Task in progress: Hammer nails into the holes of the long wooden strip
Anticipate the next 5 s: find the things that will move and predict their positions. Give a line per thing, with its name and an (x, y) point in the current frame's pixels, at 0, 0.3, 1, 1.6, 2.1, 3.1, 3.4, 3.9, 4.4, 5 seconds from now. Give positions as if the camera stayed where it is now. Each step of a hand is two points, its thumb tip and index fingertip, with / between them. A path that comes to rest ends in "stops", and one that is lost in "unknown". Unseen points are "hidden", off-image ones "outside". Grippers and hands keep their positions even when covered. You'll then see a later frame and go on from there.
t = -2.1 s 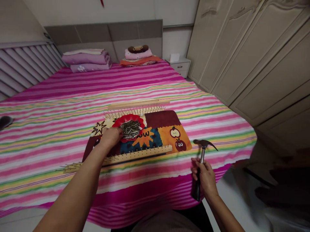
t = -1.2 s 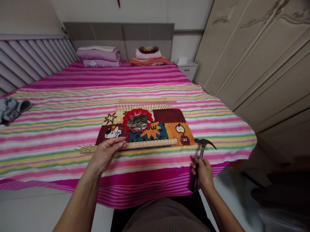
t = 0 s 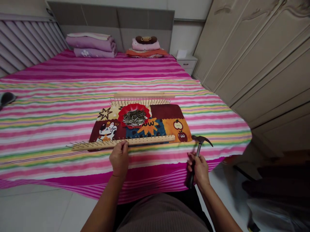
claw hammer with black grip: (196, 158) (196, 158) (147, 152) (140, 150) (154, 154) (189, 160) (190, 159) (191, 159) (189, 162) (187, 164)
small metal nail: hidden hidden hidden hidden hidden hidden hidden (125, 119) (123, 138) (127, 144)
left hand: (126, 143)/(126, 142) (126, 142)/(126, 142) (128, 143)/(130, 144) (128, 143)/(130, 146) (128, 143)/(130, 145) (126, 122)/(127, 122) (125, 121)/(126, 123) (126, 122)/(124, 119) (123, 142)/(121, 136) (127, 143)/(124, 144)
right hand: (192, 153)/(194, 154) (192, 153)/(193, 155) (149, 158)/(142, 144) (140, 156)/(132, 141) (155, 158)/(150, 145) (188, 157)/(189, 149) (189, 156)/(189, 149) (190, 158)/(191, 148) (186, 161)/(188, 150) (184, 163)/(185, 151)

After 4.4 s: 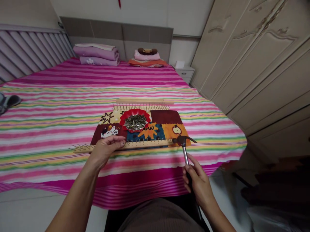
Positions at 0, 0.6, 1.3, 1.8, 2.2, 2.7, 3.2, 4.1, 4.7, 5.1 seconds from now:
claw hammer with black grip: (187, 164) (185, 166) (183, 167) (166, 164) (146, 157) (145, 158) (168, 161) (187, 163) (188, 163) (189, 164)
small metal nail: (125, 140) (128, 147) (129, 145) (130, 145) (131, 144) (131, 145) (130, 145) hidden hidden hidden
small metal nail: hidden hidden hidden hidden hidden hidden hidden hidden (129, 121) (129, 131)
left hand: (126, 143)/(123, 138) (128, 146)/(125, 147) (131, 145)/(130, 146) (131, 145)/(132, 146) (132, 146)/(134, 148) (132, 146)/(134, 149) (133, 146)/(133, 146) (127, 125)/(129, 126) (128, 122)/(128, 124) (130, 131)/(127, 131)
right hand: (185, 163)/(186, 153) (183, 165)/(183, 154) (181, 166)/(182, 156) (166, 167)/(162, 154) (147, 159)/(139, 145) (147, 161)/(139, 147) (167, 163)/(165, 152) (186, 160)/(187, 153) (186, 161)/(187, 153) (188, 163)/(189, 154)

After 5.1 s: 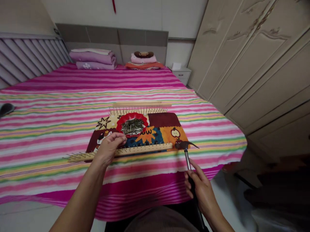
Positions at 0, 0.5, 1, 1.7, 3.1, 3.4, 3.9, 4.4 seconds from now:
claw hammer with black grip: (189, 170) (187, 172) (185, 174) (154, 165) (190, 165) stops
small metal nail: (125, 137) (130, 152) (132, 150) (132, 150) hidden hidden hidden hidden
left hand: (127, 137)/(124, 137) (131, 153)/(130, 153) (133, 152)/(132, 151) (133, 152)/(133, 152) (120, 143)/(121, 141) (125, 129)/(128, 130) (127, 130)/(129, 131) (125, 128)/(126, 127)
right hand: (187, 169)/(189, 159) (185, 171)/(186, 160) (182, 172)/(183, 161) (154, 168)/(148, 154) (187, 158)/(191, 151) stops

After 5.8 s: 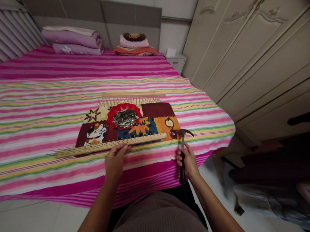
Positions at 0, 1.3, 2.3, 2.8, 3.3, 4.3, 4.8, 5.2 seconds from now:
claw hammer with black grip: (183, 152) (167, 151) (150, 151) (163, 154) (159, 156) (172, 152) (180, 154) (179, 154)
left hand: (126, 145)/(124, 145) (130, 142)/(131, 142) (131, 143)/(133, 143) (131, 142)/(132, 139) (132, 142)/(134, 143) (131, 150)/(130, 145) (141, 144)/(143, 140) (135, 145)/(138, 142)
right hand: (180, 147)/(183, 141) (166, 155)/(164, 142) (150, 155)/(142, 139) (163, 155)/(159, 142) (158, 159)/(154, 147) (170, 151)/(171, 140) (177, 151)/(180, 142) (176, 150)/(179, 142)

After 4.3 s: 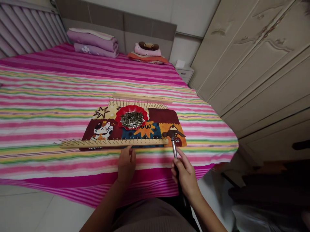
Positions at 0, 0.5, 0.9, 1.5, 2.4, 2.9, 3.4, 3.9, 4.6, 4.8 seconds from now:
claw hammer with black grip: (176, 159) (183, 162) (182, 162) (191, 159) (194, 152) (195, 158) (192, 160) (191, 161) (160, 151) (157, 152)
long wooden strip with holes, partly nailed: (116, 143) (121, 143) (119, 143) (123, 142) stops
small metal nail: hidden hidden hidden hidden (136, 121) (133, 139) (134, 142) stops
left hand: (135, 151)/(135, 146) (145, 146)/(147, 143) (139, 146)/(142, 144) (128, 121)/(129, 121) (137, 123)/(133, 121) (134, 140)/(129, 139) (135, 142)/(131, 144) (137, 141)/(134, 143) (136, 142)/(136, 145) (136, 143)/(136, 147)
right hand: (174, 157)/(175, 147) (180, 158)/(183, 150) (180, 157)/(182, 149) (191, 153)/(190, 148) (193, 147)/(192, 142) (195, 154)/(192, 148) (192, 156)/(189, 149) (190, 157)/(187, 150) (159, 153)/(152, 140) (156, 155)/(148, 141)

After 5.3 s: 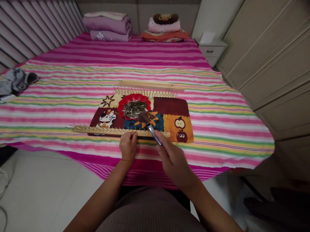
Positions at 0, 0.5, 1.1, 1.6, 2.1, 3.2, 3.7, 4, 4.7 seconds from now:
claw hammer with black grip: (159, 143) (196, 140) stops
small metal nail: hidden hidden hidden (130, 110) (135, 115) (136, 133) (136, 135) (136, 136) (138, 133)
left hand: (136, 133)/(136, 135) (126, 121)/(126, 121) (134, 116)/(135, 116) (134, 111)/(130, 111) (130, 113)/(133, 110) (133, 134)/(132, 130) (137, 137)/(133, 135) (136, 136)/(132, 135) (138, 133)/(135, 134)
right hand: (159, 147)/(153, 131) (195, 136)/(197, 131) stops

